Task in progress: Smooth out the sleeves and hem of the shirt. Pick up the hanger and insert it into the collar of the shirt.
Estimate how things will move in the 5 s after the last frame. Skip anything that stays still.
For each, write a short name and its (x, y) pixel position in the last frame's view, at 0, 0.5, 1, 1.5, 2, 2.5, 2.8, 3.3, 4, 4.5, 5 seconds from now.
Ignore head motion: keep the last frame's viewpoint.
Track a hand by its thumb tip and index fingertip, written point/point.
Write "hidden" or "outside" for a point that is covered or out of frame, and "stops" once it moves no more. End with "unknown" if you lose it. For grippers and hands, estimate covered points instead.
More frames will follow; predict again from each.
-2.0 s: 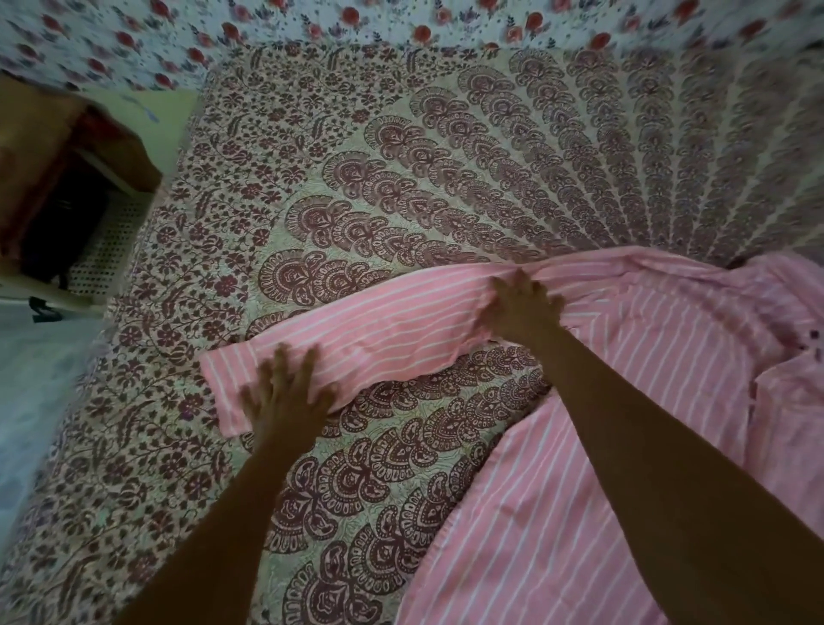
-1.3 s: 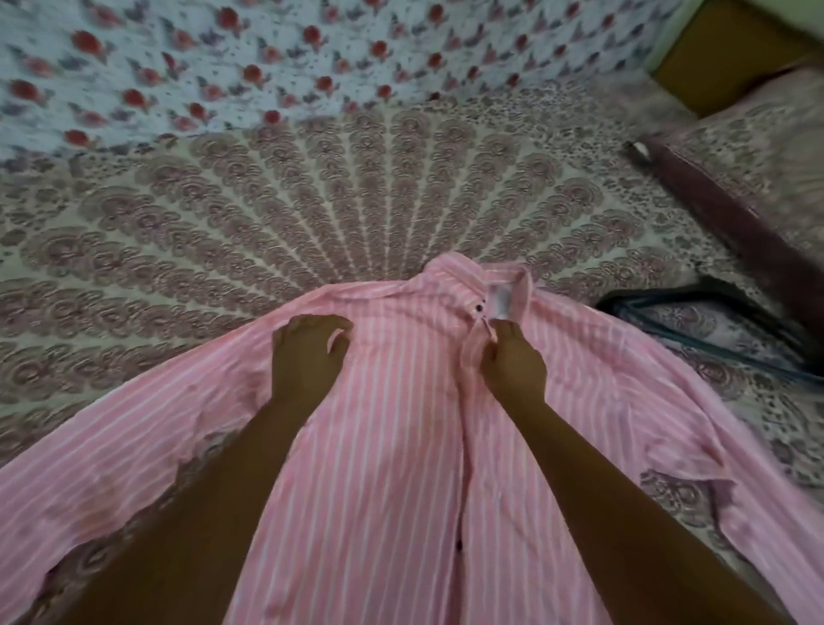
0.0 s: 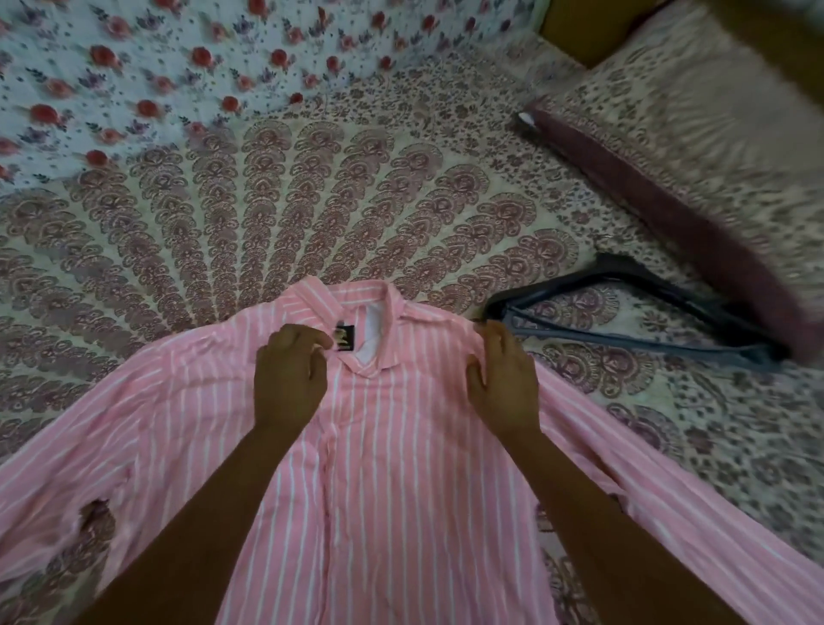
pink striped shirt: (337, 528) (368, 525) (346, 553) (346, 553) (346, 553) (348, 530) (349, 516) (323, 536) (345, 530) (343, 536) (347, 539)
black hanger with gray bar: (624, 296) (621, 299) (563, 297) (423, 307) (439, 300) (493, 261) (453, 274) (341, 293) (352, 295) (343, 276) (340, 278)
left hand: (315, 354)/(327, 346) (451, 337)/(460, 335) (429, 293)/(413, 292) (253, 324)/(257, 318) (272, 352)/(278, 339) (326, 327)/(305, 309) (223, 282)/(233, 262) (227, 276)/(242, 261) (323, 310)/(343, 265) (296, 262)/(327, 234) (290, 269)/(321, 239)
right hand: (474, 360)/(476, 331) (591, 351)/(595, 315) (534, 383)/(528, 366) (466, 283)/(510, 237) (475, 272)/(501, 295) (528, 244)/(552, 270) (481, 252)/(508, 276) (358, 279)/(393, 298) (372, 288)/(367, 294) (449, 347)/(441, 346) (432, 337)/(436, 330)

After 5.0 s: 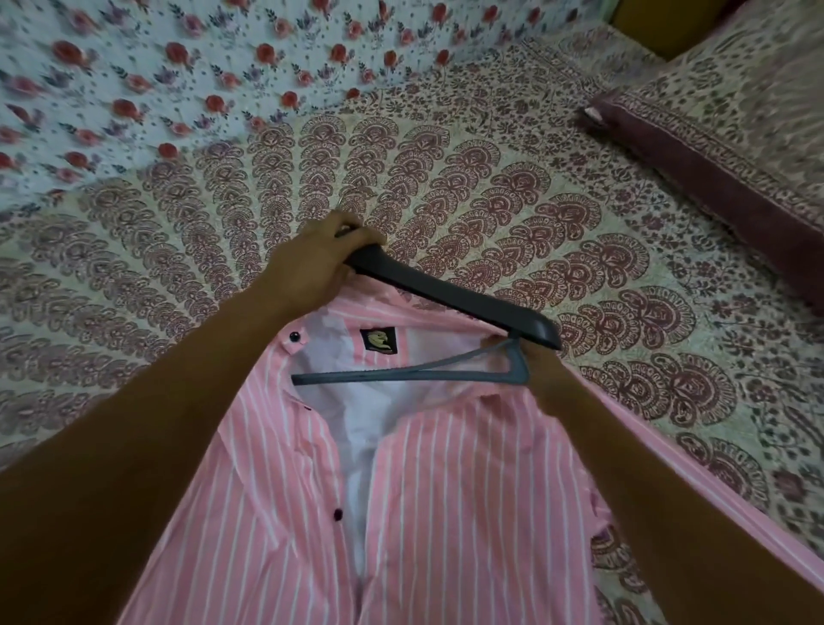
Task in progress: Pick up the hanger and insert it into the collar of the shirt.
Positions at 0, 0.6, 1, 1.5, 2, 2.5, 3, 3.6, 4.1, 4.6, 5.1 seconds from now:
pink striped shirt: (386, 548) (417, 556) (402, 536) (392, 530) (390, 523) (396, 526) (407, 558) (372, 505) (380, 564) (375, 577) (381, 573)
black hanger with gray bar: (393, 277) (421, 299) (384, 283) (376, 288) (378, 286) (387, 284) stops
left hand: (345, 266)/(378, 237) (369, 274)/(400, 246) (370, 283)/(393, 251) (349, 341)/(347, 304) (340, 292)/(336, 273) (348, 314)/(339, 278) (357, 449)/(322, 415) (293, 595)/(317, 562) outside outside outside
right hand: (487, 345)/(493, 339) (511, 283)/(502, 283) (404, 305)/(393, 323) (390, 350)/(403, 315) (417, 277)/(431, 298) (416, 285)/(428, 289) (443, 449)/(458, 418) outside/(370, 566) outside outside outside

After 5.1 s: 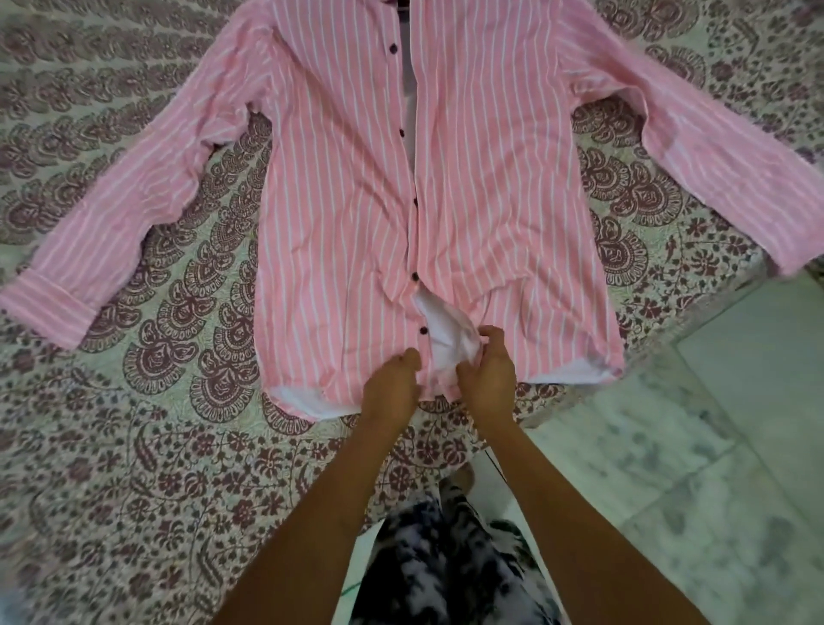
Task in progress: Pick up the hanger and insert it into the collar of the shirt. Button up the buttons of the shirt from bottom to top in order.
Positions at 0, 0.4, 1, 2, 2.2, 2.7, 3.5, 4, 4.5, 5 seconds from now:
pink striped shirt: (425, 180) (429, 183) (419, 190) (425, 188) (427, 189) (421, 198) (422, 206) (427, 208) stops
left hand: (415, 382)/(415, 361) (402, 417)/(422, 398) (291, 379)/(292, 367) (421, 346)/(419, 336) (418, 344)/(416, 346) (412, 364)/(409, 360) (425, 342)/(425, 337) stops
right hand: (474, 367)/(478, 335) (457, 414)/(446, 380) (437, 391)/(434, 365) (456, 369)/(454, 341) (461, 357)/(455, 365) (436, 357)/(433, 340) (436, 354)/(440, 354) (440, 351)/(437, 346) (443, 350)/(433, 346) (437, 359)/(432, 358)

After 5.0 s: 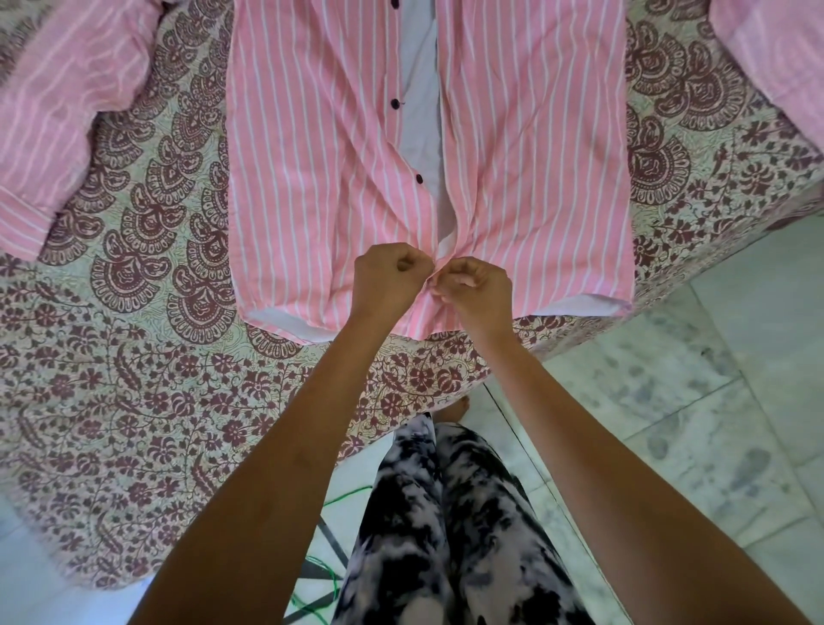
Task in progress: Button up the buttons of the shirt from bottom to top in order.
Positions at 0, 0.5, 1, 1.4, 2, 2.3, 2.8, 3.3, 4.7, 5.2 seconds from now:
pink striped shirt: (435, 93) (436, 93) (432, 94) (429, 98) (430, 95) (430, 96) (429, 96) (432, 99) (422, 97) (424, 75)
left hand: (424, 263)/(428, 264) (420, 261)/(421, 263) (414, 261)/(416, 254) (411, 262)/(413, 254) (414, 260)/(419, 264) (415, 260)/(417, 254) (408, 254)/(398, 245) (408, 274)/(385, 267) (411, 257)/(391, 252) (400, 179)/(411, 175)
right hand: (435, 283)/(430, 281) (430, 269)/(438, 264) (431, 268)/(428, 265) (428, 267)/(425, 262) (433, 272)/(426, 273) (432, 268)/(424, 267) (421, 272)/(420, 265) (424, 283)/(420, 284) (421, 272)/(420, 269) (419, 203)/(438, 179)

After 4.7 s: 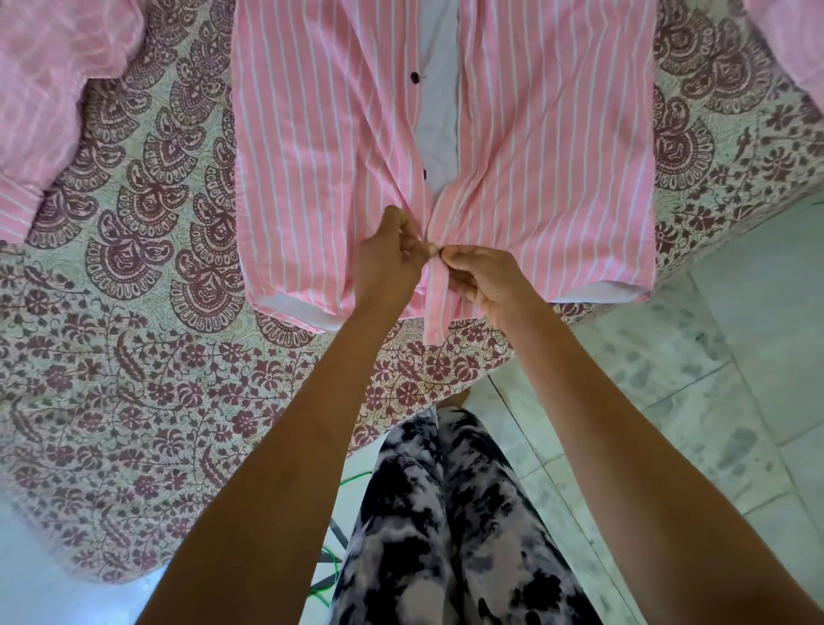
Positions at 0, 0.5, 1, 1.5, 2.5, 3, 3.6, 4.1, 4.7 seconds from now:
pink striped shirt: (451, 71) (450, 47) (453, 60) (462, 52) (461, 42) (460, 41) (458, 41) (456, 48) (455, 38)
left hand: (431, 243)/(411, 236) (422, 159)/(432, 155) (419, 172)/(417, 166) (446, 169)/(450, 167) (441, 169)/(450, 162) (444, 152)/(452, 154) (438, 150)/(444, 146) (429, 169)/(428, 148) (412, 80)/(422, 73)
right hand: (441, 258)/(442, 255) (440, 185)/(460, 161) (486, 186)/(476, 184) (478, 176)/(473, 173) (467, 170)/(458, 157) (445, 151)/(450, 156) (452, 163)/(450, 154) (466, 175)/(451, 163) (456, 98)/(468, 79)

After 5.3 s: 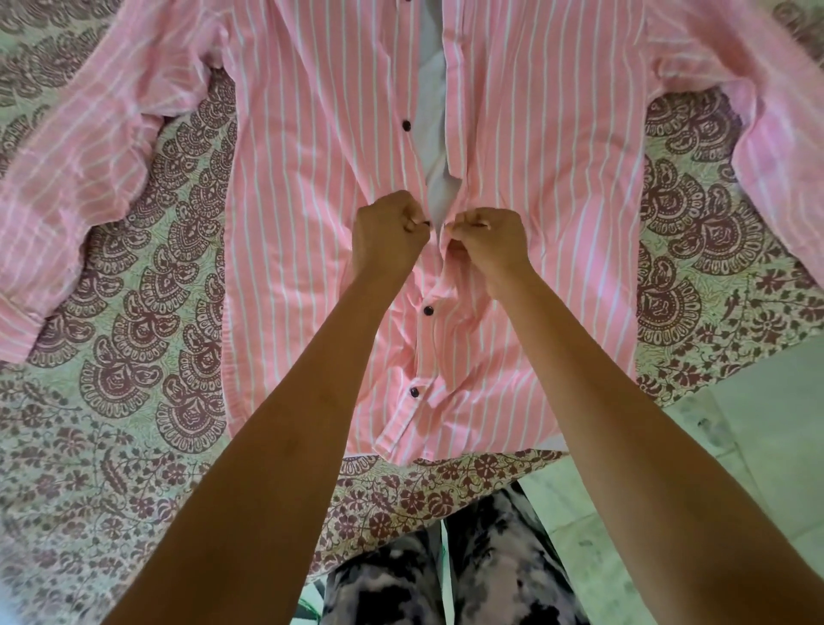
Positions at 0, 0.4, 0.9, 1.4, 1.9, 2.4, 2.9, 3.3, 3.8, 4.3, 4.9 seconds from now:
pink striped shirt: (440, 200) (440, 197) (442, 200) (437, 199) (434, 196) (436, 198) (437, 195) (428, 198) stops
left hand: (412, 227)/(416, 226) (423, 223)/(432, 219) (426, 226)/(434, 223) (415, 229)/(428, 224) (411, 225)/(429, 228) (425, 221)/(428, 221) (420, 219)/(427, 207) (402, 233)/(403, 212) (381, 141)/(403, 133) (403, 126)/(406, 127) (411, 111)/(413, 117)
right hand: (452, 234)/(449, 235) (444, 239)/(445, 231) (445, 239)/(445, 233) (443, 237)/(433, 232) (435, 231)/(435, 228) (444, 234)/(443, 229) (444, 223)/(436, 225) (445, 225)/(439, 227) (440, 156)/(426, 144) (426, 142)/(447, 133) (438, 119)/(435, 129)

